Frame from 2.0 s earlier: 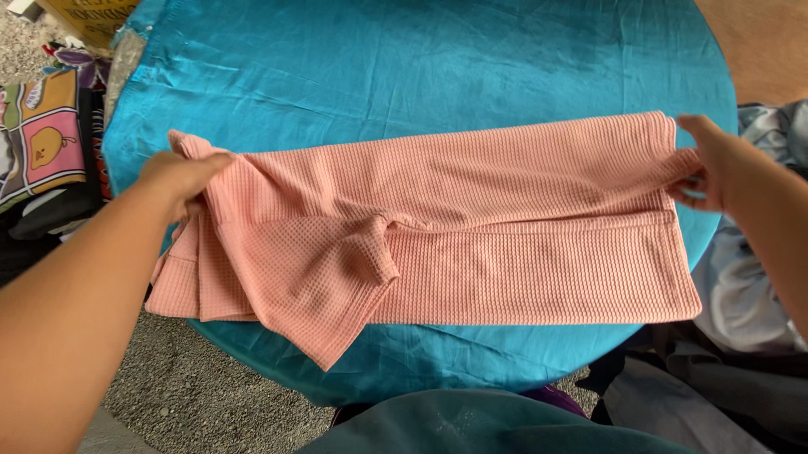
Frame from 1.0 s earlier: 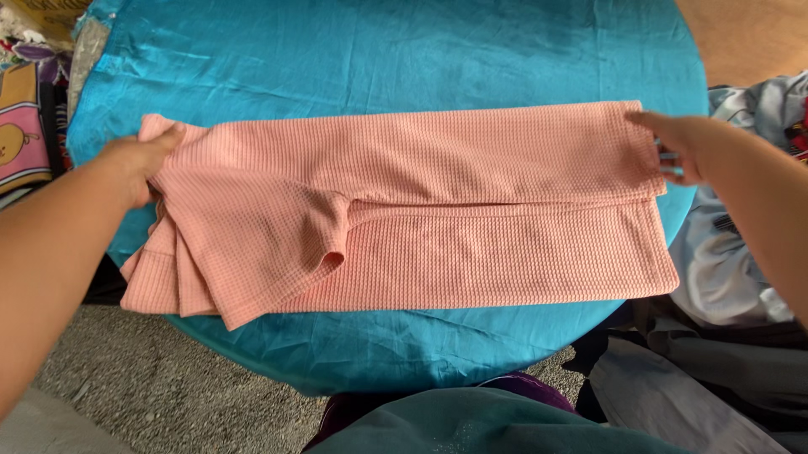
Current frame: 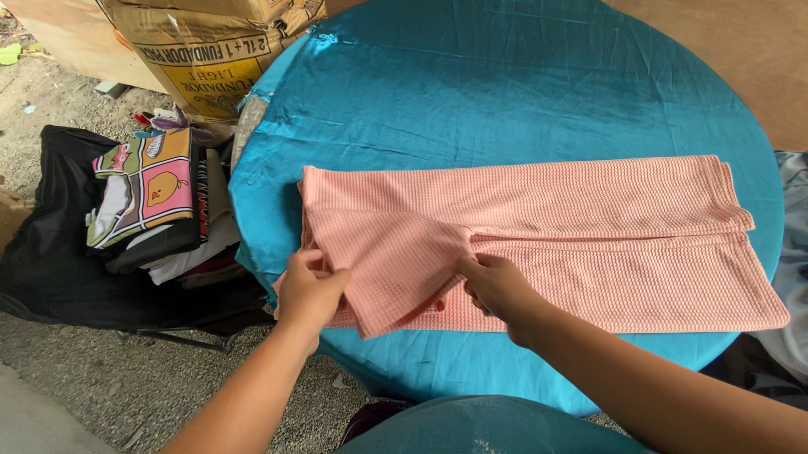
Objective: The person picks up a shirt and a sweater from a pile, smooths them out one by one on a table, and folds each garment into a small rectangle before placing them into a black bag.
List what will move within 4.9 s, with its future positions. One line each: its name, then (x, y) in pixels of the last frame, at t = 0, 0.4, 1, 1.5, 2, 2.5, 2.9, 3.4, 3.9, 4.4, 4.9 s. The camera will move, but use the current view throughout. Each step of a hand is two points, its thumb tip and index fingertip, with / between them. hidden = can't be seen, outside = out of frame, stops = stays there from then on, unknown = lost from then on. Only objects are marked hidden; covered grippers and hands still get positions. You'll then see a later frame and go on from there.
pink waffle-knit shirt: (518, 246) (508, 240) (504, 230) (511, 239) (518, 252) (518, 255) (523, 259) (529, 251) (452, 251) (448, 254) (453, 257)
left hand: (347, 280)/(319, 263) (338, 296)/(358, 277) (353, 221)/(340, 219) (343, 242)/(326, 222) (341, 252)/(322, 226) (347, 251)/(315, 232) (346, 247)/(312, 221) (434, 239)/(429, 213) (471, 235)/(470, 242) (505, 247)/(456, 222) (488, 295)/(491, 255)
right hand: (454, 263)/(454, 284) (473, 289)/(454, 232) (439, 211)/(459, 186) (465, 218)/(473, 211) (557, 233)/(560, 225) (720, 223)/(733, 250) (757, 250)/(772, 264) (735, 222)/(747, 231) (493, 235)/(505, 197) (529, 282)/(520, 264) (578, 242)/(587, 249)

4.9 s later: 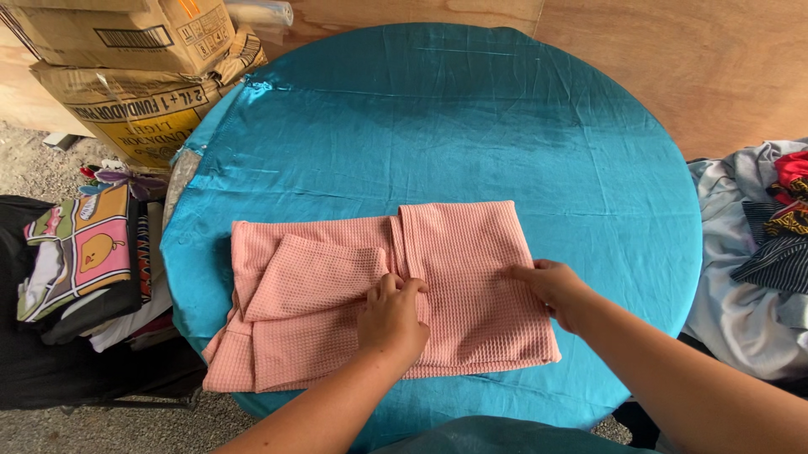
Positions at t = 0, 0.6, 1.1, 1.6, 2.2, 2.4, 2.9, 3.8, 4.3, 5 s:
pink waffle-knit shirt: (385, 293) (407, 299) (356, 297) (351, 286) (282, 236) (303, 262) (365, 314) (97, 226) (44, 217) (44, 217)
left hand: (418, 329)/(420, 288) (495, 225)/(504, 241) (286, 255)/(304, 267) (283, 320)/(276, 315) (172, 167)/(272, 192) (187, 247)/(281, 268) (313, 342)/(313, 341) (33, 278)/(30, 251) (110, 285)/(137, 286) (226, 319)/(250, 318)
right hand: (503, 268)/(517, 271) (495, 224)/(491, 220) (290, 267)/(295, 257) (412, 267)/(430, 277) (302, 238)/(295, 180) (332, 346)/(304, 320) (431, 306)/(456, 301) (137, 179)/(151, 149) (130, 208)/(137, 189) (289, 325)/(295, 316)

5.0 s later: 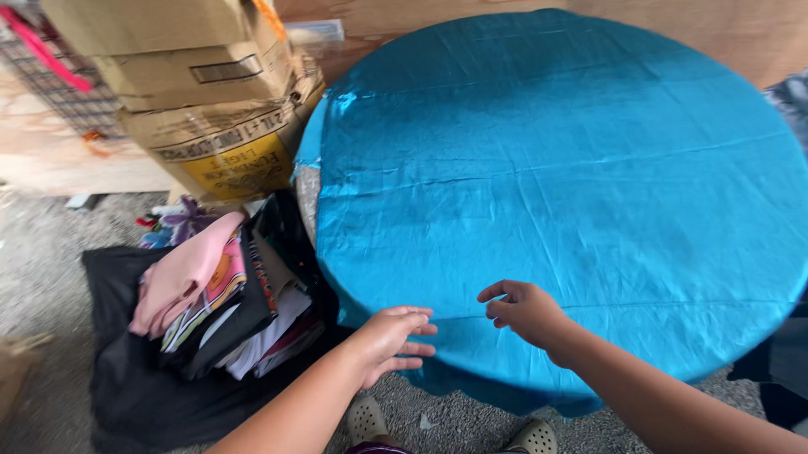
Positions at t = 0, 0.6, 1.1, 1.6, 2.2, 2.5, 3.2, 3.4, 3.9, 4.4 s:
pink waffle-knit shirt: (184, 275) (184, 275) (234, 233) (217, 263) (215, 253) (193, 270) stops
left hand: (419, 315)/(427, 314) (220, 313)/(231, 310) (189, 321)/(209, 321) (187, 320)/(200, 323) (210, 308)/(220, 312) (229, 279)/(240, 282) (493, 364)/(500, 369) (592, 379)/(595, 382) (652, 296)/(647, 303) (755, 256)/(739, 265)
right hand: (487, 310)/(479, 304) (299, 239)/(307, 246) (273, 223)/(285, 235) (271, 271)/(287, 269) (282, 252)/(297, 233) (302, 259)/(312, 253) (608, 388)/(598, 368) (720, 424)/(702, 403) outside/(783, 359) outside

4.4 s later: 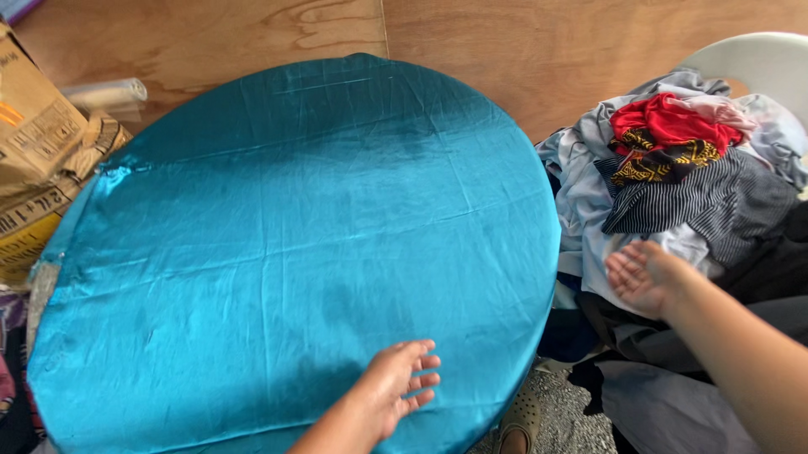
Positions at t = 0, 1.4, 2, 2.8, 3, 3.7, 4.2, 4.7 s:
navy striped shirt: (688, 202) (688, 202) (291, 268) (293, 298) (258, 305) (324, 319) (346, 341) (326, 326)
left hand: (430, 347)/(433, 350) (285, 429)/(292, 427) (202, 388)/(227, 379) (328, 425)/(291, 367) (251, 368)/(247, 358) (198, 342)/(247, 331) (238, 413)/(256, 378) (190, 332)/(223, 330)
right hand: (639, 246)/(625, 251) (385, 366)/(374, 352) (281, 321)/(285, 305) (344, 363)/(346, 350) (300, 347)/(308, 341) (239, 317)/(258, 299) (265, 288)/(266, 311) (283, 256)/(288, 259)

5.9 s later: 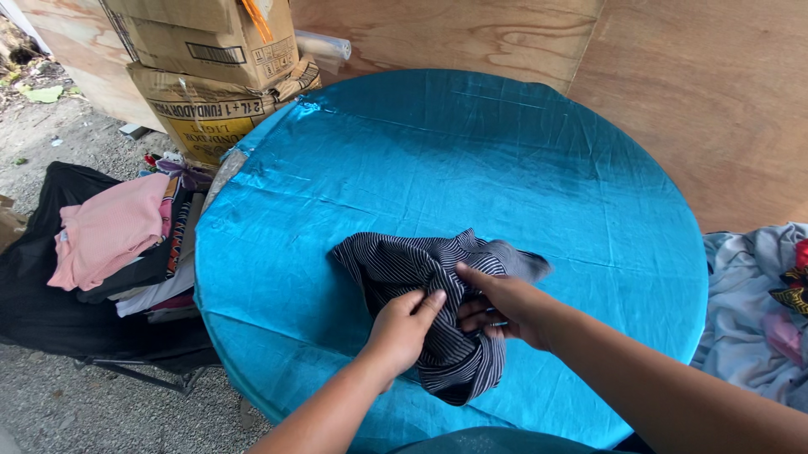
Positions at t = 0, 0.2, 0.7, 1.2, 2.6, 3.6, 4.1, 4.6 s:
navy striped shirt: (442, 296) (426, 289) (429, 276) (453, 291) (430, 253) (460, 316) (457, 313) (414, 318)
left hand: (437, 291)/(441, 306) (400, 275)/(414, 301) (316, 255)/(315, 245) (445, 284)/(412, 250) (287, 242)/(301, 222) (436, 291)/(418, 277) (428, 337)/(417, 312) (466, 341)/(483, 324)
right hand: (463, 268)/(462, 298) (496, 228)/(483, 242) (596, 180)/(583, 189) (466, 366)/(450, 339) (617, 118)/(613, 124) (537, 253)/(528, 265) (548, 305)/(578, 278) (513, 265)/(506, 265)

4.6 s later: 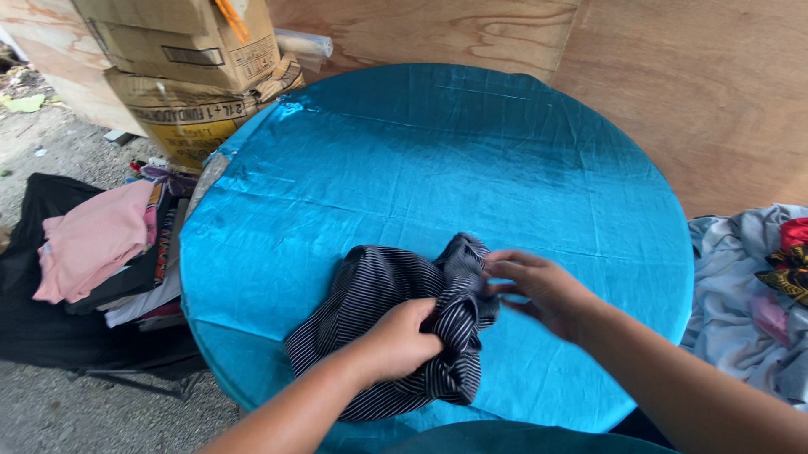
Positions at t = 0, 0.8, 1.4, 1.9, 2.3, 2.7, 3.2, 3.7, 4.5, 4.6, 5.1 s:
navy striped shirt: (398, 322) (437, 322) (365, 245) (374, 241) (399, 264) (409, 288) (406, 308) (400, 70) (431, 277) (435, 271) (430, 250)
left hand: (445, 343)/(463, 325) (274, 348)/(302, 323) (316, 316)/(263, 308) (289, 324)/(303, 331) (281, 357)/(281, 370) (282, 362)/(293, 372) (266, 371)/(282, 381) (204, 23)/(211, 14) (298, 365)/(268, 357) (295, 342)/(270, 338) (316, 314)/(282, 317)
right hand: (492, 264)/(486, 264) (638, 189)/(610, 214) (473, 259)/(486, 256) (496, 250)/(490, 265) (572, 280)/(572, 279) (548, 336)/(577, 317) (567, 340)/(564, 353) outside (614, 344)/(619, 346) (618, 320)/(619, 326) (576, 293)/(597, 309)

